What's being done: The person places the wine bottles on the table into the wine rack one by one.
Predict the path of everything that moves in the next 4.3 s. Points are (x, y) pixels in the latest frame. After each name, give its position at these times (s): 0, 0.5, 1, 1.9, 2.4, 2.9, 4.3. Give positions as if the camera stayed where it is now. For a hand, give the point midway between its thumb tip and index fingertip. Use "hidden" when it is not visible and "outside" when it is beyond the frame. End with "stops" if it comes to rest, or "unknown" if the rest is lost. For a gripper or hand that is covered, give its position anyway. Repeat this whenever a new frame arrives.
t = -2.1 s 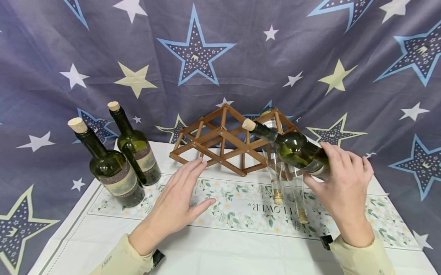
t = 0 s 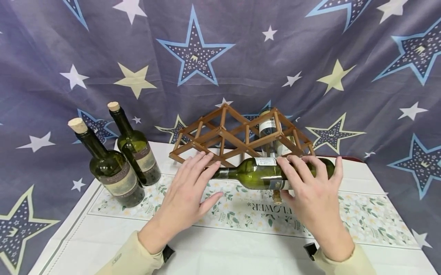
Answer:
green wine bottle with blue and cream label: (269, 173) (259, 180) (253, 184) (250, 186) (244, 187) (238, 189) (225, 190)
left hand: (215, 178) (218, 180) (219, 180) (215, 185) (209, 187) (205, 189) (192, 199)
right hand: (277, 173) (267, 177) (262, 181) (261, 183) (257, 184) (255, 185) (275, 173)

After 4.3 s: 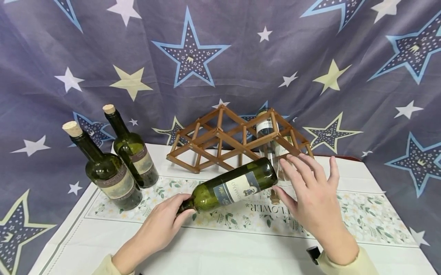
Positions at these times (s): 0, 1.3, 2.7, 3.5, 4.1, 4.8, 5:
green wine bottle with blue and cream label: (223, 191) (216, 194) (219, 194) (224, 195) (231, 192) (235, 192) (236, 192)
left hand: (190, 201) (188, 213) (197, 221) (207, 224) (218, 223) (226, 223) (228, 224)
right hand: (271, 173) (303, 166) (312, 166) stops

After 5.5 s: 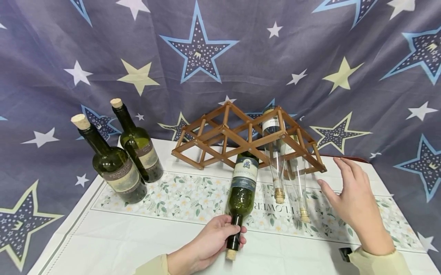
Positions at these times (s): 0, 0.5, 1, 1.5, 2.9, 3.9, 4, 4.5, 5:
green wine bottle with blue and cream label: (243, 189) (244, 187) (245, 184) (246, 179) (247, 169) (247, 160) (247, 159) (247, 157) (247, 156)
left hand: (236, 223) (238, 220) (239, 216) (241, 210) (243, 198) (245, 190) (246, 189) (245, 185) (244, 183)
right hand: (320, 170) (322, 171) (321, 173) (319, 176) (315, 179) unknown

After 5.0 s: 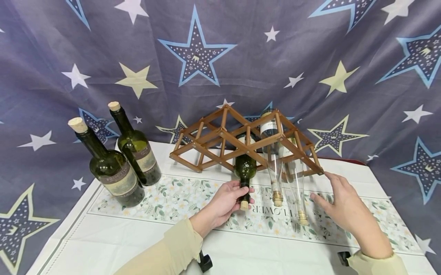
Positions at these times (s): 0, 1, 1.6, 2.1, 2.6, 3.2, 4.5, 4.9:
left hand: (242, 185) (243, 183) (238, 183) (230, 178) (226, 177) (220, 179) (191, 175) (177, 172)

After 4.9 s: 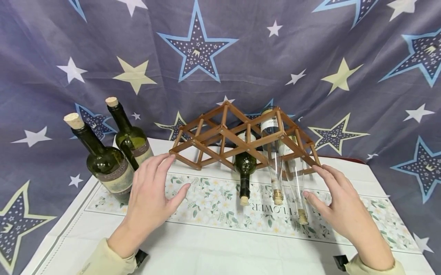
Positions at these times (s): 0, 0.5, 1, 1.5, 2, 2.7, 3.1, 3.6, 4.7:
green wine bottle with brown and cream label: (110, 167) (110, 167) (110, 167) (110, 167) (110, 167) (110, 168) (110, 168) (111, 169) (121, 166)
left hand: (176, 170) (156, 166) (139, 165) (117, 166) (103, 163) (106, 161) (107, 162) (107, 162) (121, 161)

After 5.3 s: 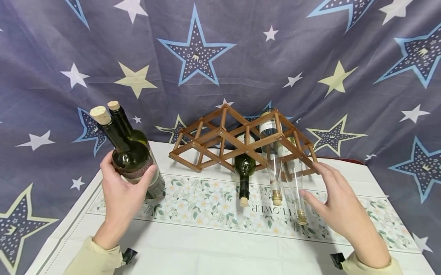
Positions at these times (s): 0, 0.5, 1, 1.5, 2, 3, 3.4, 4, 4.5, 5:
green wine bottle with brown and cream label: (134, 163) (147, 158) (158, 155) (170, 153) (180, 153) (195, 156) (199, 157) (204, 160) (205, 162) (207, 163)
left hand: (133, 158) (146, 153) (157, 150) (169, 148) (179, 149) (195, 153) (197, 155) (202, 156) (203, 157) (206, 159)
right hand: (299, 176) (296, 174) (290, 172) (280, 170) (271, 170) (247, 175) (239, 178) (233, 179) stops

